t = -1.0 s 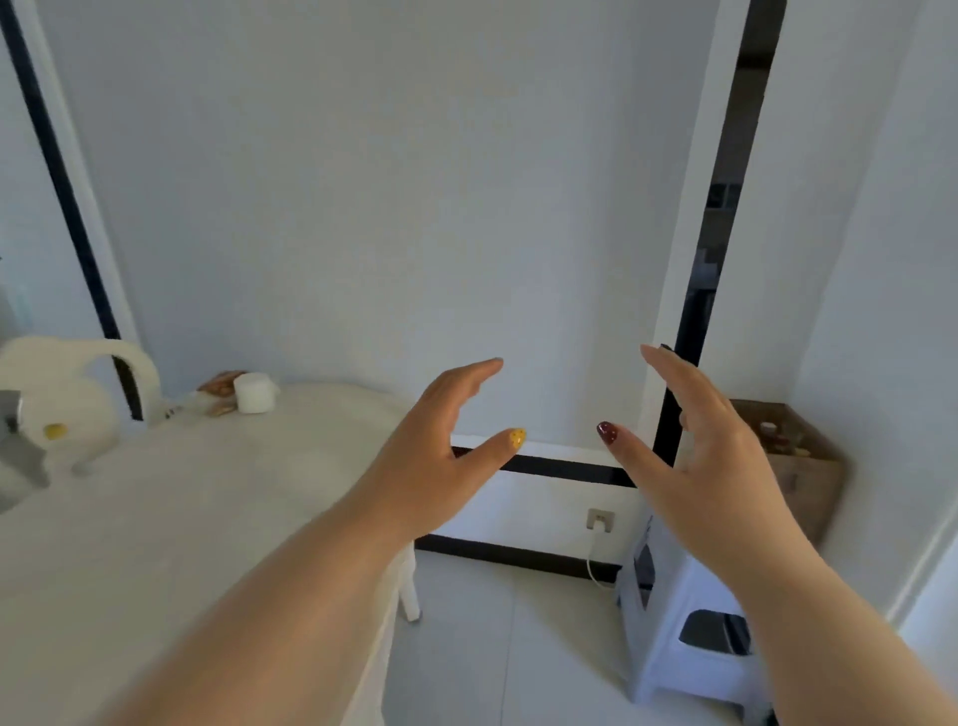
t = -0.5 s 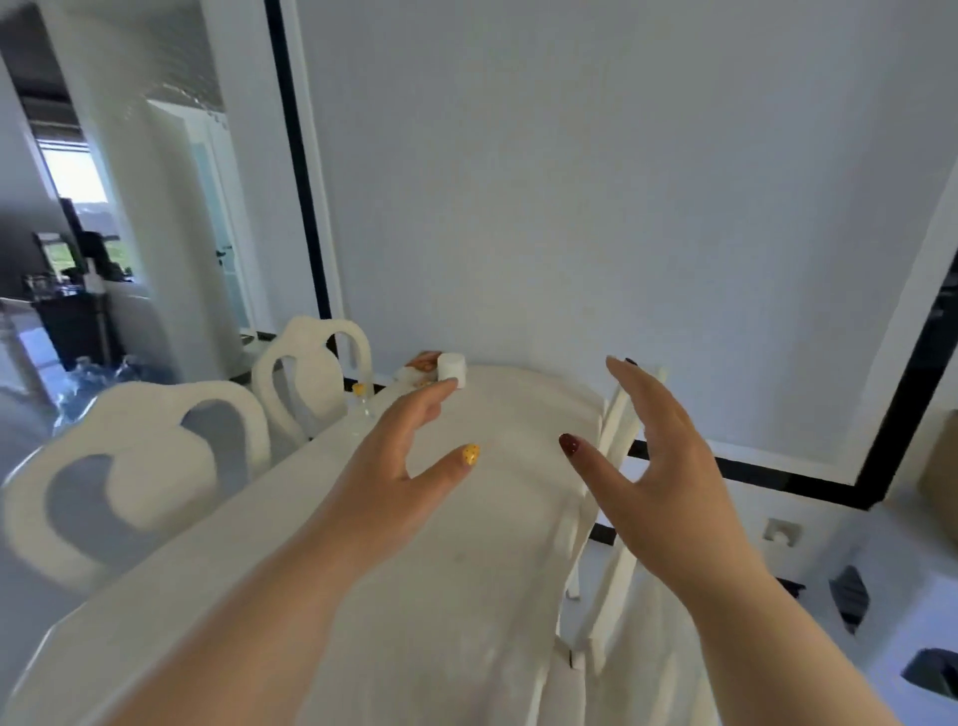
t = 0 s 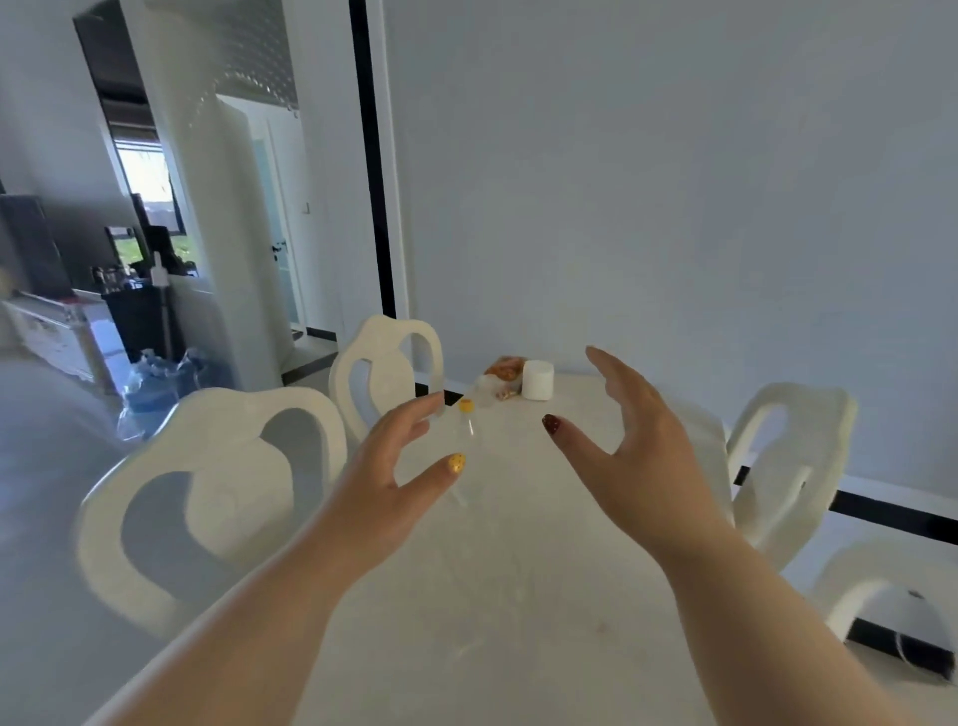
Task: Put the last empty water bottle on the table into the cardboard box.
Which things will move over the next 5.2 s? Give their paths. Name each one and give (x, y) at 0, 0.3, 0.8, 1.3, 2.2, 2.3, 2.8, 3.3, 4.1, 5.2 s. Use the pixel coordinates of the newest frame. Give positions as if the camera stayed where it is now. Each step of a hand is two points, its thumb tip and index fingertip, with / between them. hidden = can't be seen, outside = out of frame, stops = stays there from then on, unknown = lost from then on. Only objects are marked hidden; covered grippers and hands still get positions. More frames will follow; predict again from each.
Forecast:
clear plastic bottle with yellow cap: (465, 449) (465, 449) (465, 449) (462, 455) (526, 433) (601, 497) hidden hidden hidden outside
left hand: (457, 456)/(447, 397) (401, 422)/(397, 383) (387, 433)/(393, 409) (383, 446)/(394, 431) (454, 428)/(476, 390) (493, 467)/(521, 427) unknown
right hand: (555, 418)/(592, 344) (470, 395)/(500, 351) (444, 412)/(484, 398) (462, 416)/(468, 420) (541, 311)/(574, 336) (641, 322)/(690, 361) unknown

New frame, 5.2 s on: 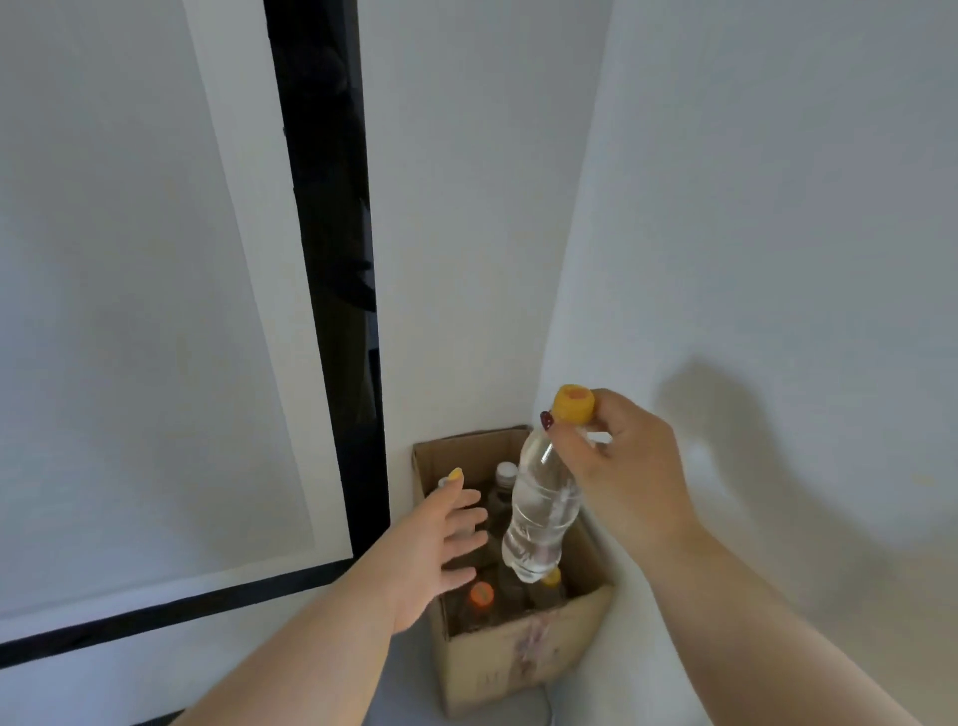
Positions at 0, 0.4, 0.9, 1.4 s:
clear plastic bottle with yellow cap: (545, 494) (511, 513) (509, 558) (505, 573)
left hand: (461, 478)/(484, 494) (462, 454)/(477, 462) (455, 477)/(468, 484) (457, 488)/(467, 494)
right hand: (555, 415)/(558, 423) (507, 472)/(510, 478) (502, 539)/(512, 533) (499, 565)/(505, 556)

